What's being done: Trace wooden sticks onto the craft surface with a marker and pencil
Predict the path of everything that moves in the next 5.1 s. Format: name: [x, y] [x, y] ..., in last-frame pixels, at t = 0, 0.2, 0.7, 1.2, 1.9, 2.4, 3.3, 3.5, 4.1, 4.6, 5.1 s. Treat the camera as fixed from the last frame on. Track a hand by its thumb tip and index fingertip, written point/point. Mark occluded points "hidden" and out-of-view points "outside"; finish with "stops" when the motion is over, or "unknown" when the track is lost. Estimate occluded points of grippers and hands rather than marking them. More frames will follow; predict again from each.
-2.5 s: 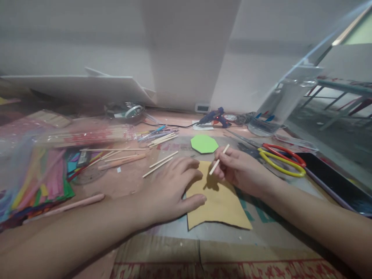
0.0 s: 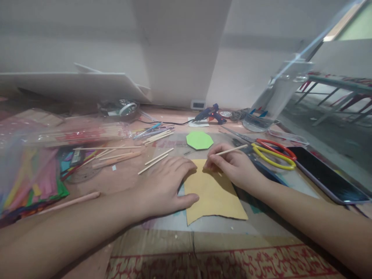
short wooden stick: [228, 152] [220, 159] [207, 162] [207, 166] [206, 176] [207, 175] [213, 158] [207, 164] [176, 144] [163, 136] hidden
left hand: [194, 196]/[196, 172] [196, 198]/[198, 172] [197, 198]/[200, 173] [197, 199]/[198, 174] [197, 200]/[199, 176] [197, 199]/[198, 175] [201, 193]/[199, 178] [199, 182]/[198, 184] [173, 150]/[167, 157] [159, 153]/[154, 159] [162, 155]/[157, 161]
right hand: [209, 153]/[210, 159] [207, 158]/[207, 168] [198, 167]/[200, 176] [198, 170]/[200, 180] [197, 175]/[199, 184] [195, 177]/[199, 188] [209, 146]/[211, 158] [205, 155]/[207, 164] [214, 143]/[211, 150] [213, 146]/[211, 153] [210, 150]/[209, 158]

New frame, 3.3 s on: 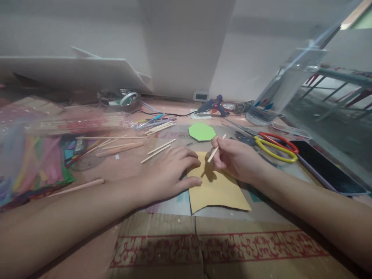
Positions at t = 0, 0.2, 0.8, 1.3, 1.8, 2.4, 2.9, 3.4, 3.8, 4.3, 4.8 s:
short wooden stick: [217, 149] [210, 154] [179, 135] [166, 127] hidden hidden hidden hidden hidden hidden hidden
short wooden stick: [162, 146] [162, 146] hidden hidden [164, 140] [217, 156] [216, 152] [209, 168] [211, 152] [210, 153] [208, 157]
left hand: [203, 182]/[201, 168] [202, 172]/[201, 174] [176, 141]/[170, 148] [162, 144]/[157, 149] [165, 145]/[160, 151] [198, 176]/[198, 163] [197, 190]/[199, 165] [199, 195]/[201, 165] stops
right hand: [213, 137]/[215, 149] [209, 145]/[210, 154] [219, 134]/[214, 141] [218, 137]/[214, 145] [214, 140]/[212, 149] [212, 149]/[211, 159] [216, 141]/[215, 152] [201, 168]/[203, 178] [203, 163]/[204, 171] [202, 165]/[203, 173] [200, 164]/[201, 172]

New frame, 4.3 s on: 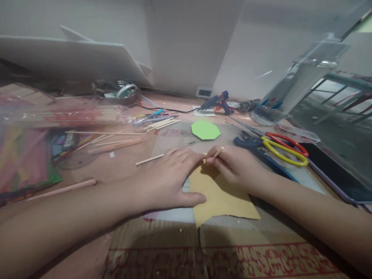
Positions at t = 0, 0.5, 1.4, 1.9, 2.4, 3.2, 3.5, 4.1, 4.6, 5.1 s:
short wooden stick: [217, 154] [215, 159] [220, 151] [216, 156] [220, 153] [213, 170] [216, 163] [218, 158] [218, 160] [218, 154]
left hand: [203, 201]/[204, 165] [202, 201]/[205, 167] [204, 178]/[206, 172] [198, 165]/[196, 174] [199, 185]/[201, 162] [199, 188]/[204, 165] stops
right hand: [207, 168]/[208, 176] [205, 167]/[205, 175] [218, 145]/[218, 151] [214, 156]/[215, 157] [214, 154]/[214, 160] [212, 166]/[209, 173] stops

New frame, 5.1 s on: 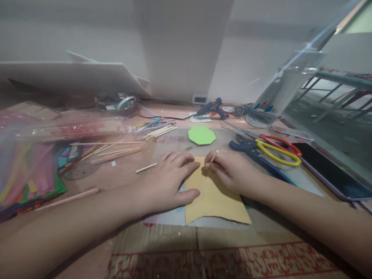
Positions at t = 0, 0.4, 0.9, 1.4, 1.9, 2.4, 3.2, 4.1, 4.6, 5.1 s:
short wooden stick: [213, 158] [210, 165] [216, 151] [210, 158] [214, 166] [206, 170] [215, 157] [174, 133] [162, 134] hidden
short wooden stick: [148, 167] [148, 167] [148, 167] [148, 167] [148, 167] [148, 167] [148, 167] [148, 167] [158, 162] [190, 154]
left hand: [196, 193]/[200, 168] [196, 194]/[200, 169] [195, 194]/[199, 168] [199, 176]/[197, 178] [197, 174]/[196, 179] [198, 182]/[196, 183] [198, 192]/[198, 168] [172, 143]/[167, 146] [157, 164]/[152, 163] [181, 165]/[179, 168]
right hand: [207, 170]/[205, 176] [207, 169]/[205, 176] [208, 151]/[211, 157] [210, 155]/[206, 159] [204, 173]/[200, 176] [212, 162]/[205, 163] [210, 157]/[212, 169] [213, 146]/[211, 144] [209, 160]/[208, 163] [216, 161]/[211, 148]

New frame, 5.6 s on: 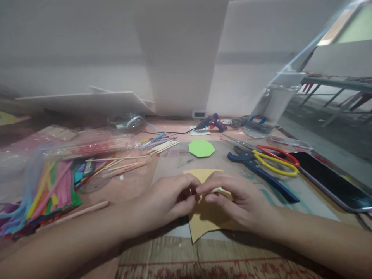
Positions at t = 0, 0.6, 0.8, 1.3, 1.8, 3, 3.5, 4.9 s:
short wooden stick: [210, 191] [206, 170] [204, 172] [201, 170] [204, 169] [204, 167] [194, 176] [213, 170]
left hand: [197, 198]/[199, 198] [200, 208]/[197, 178] [199, 209]/[198, 179] [200, 208]/[198, 182] [200, 210]/[198, 181] [201, 208]/[197, 180] [198, 191]/[197, 192] [202, 216]/[204, 191]
right hand: [204, 191]/[199, 192] [211, 158]/[212, 168] [203, 174]/[204, 182] [201, 179]/[201, 186] [204, 179]/[201, 186] [207, 157]/[210, 164] [205, 170]/[207, 170] [210, 178]/[212, 183]

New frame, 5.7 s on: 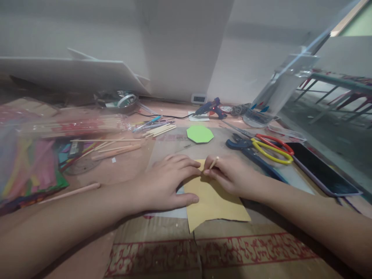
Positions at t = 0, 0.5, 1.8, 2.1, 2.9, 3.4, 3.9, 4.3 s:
short wooden stick: [212, 164] [215, 152] [210, 160] [209, 166] [224, 148] [217, 158] [217, 168] [219, 156]
yellow sandpaper sheet: [213, 195] [213, 195] [213, 195] [213, 195] [208, 184] [203, 187] stops
left hand: [199, 200]/[202, 176] [198, 199]/[201, 176] [198, 179]/[197, 180] [197, 180]/[196, 183] [196, 189]/[204, 176] [197, 195]/[202, 180] stops
right hand: [207, 164]/[208, 167] [208, 155]/[212, 158] [198, 169]/[202, 171] [196, 177]/[199, 181] [219, 145]/[213, 147] [210, 159]/[209, 167] [211, 165]/[212, 172] [211, 161]/[212, 167]

